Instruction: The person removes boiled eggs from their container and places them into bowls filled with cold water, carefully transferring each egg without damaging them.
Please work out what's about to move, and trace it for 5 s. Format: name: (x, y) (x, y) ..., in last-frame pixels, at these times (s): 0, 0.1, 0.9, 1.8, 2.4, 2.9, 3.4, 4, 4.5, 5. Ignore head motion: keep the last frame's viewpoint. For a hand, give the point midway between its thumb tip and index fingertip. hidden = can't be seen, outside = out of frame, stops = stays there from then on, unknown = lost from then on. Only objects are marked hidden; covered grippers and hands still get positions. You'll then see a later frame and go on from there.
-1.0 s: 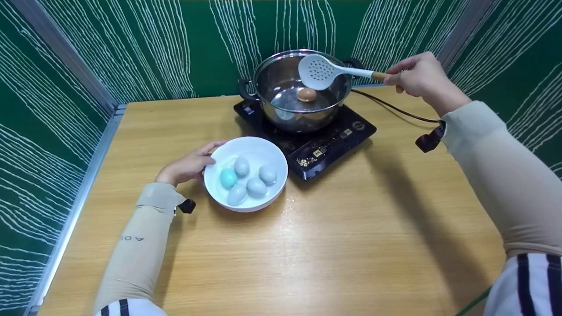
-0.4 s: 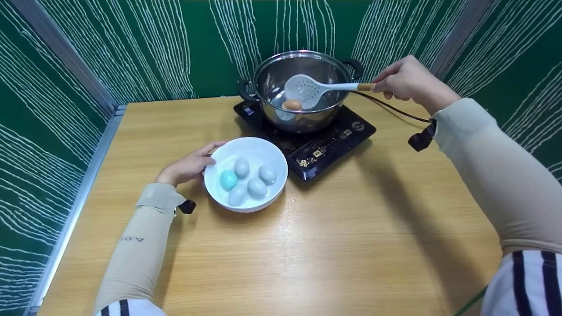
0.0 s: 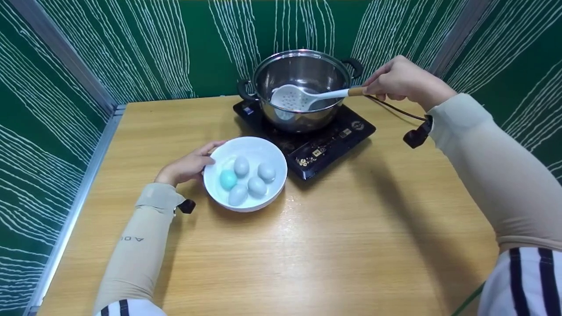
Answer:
white slotted spoon with wooden handle: (324, 96) (322, 97) (318, 102) (323, 96) (325, 94) (325, 95) (318, 106) (309, 123) (306, 143) (305, 160)
brown egg: (286, 103) (285, 102) (272, 99) (280, 85) (278, 84) (277, 86) (267, 100) (255, 123) (252, 149) (254, 177)
right hand: (374, 87) (373, 89) (370, 96) (378, 95) (384, 95) (387, 96) (384, 103) (375, 118) (369, 136) (366, 150)

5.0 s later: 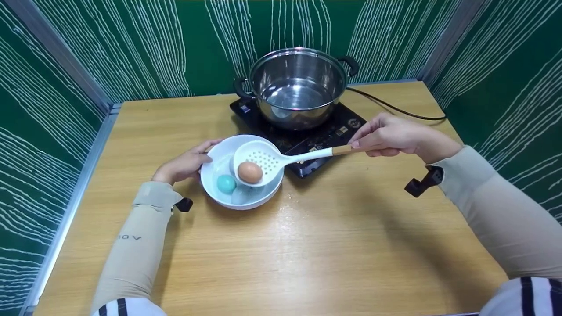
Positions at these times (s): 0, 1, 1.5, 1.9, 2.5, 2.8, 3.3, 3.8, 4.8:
white slotted spoon with wooden handle: (301, 157) (299, 159) (300, 143) (302, 132) (309, 112) (322, 94) (357, 73) (388, 74) (386, 115)
brown egg: (249, 172) (257, 193) (266, 177) stops
right hand: (362, 147) (356, 149) (359, 140) (360, 135) (365, 127) (377, 120) (398, 108) (418, 110) (414, 138)

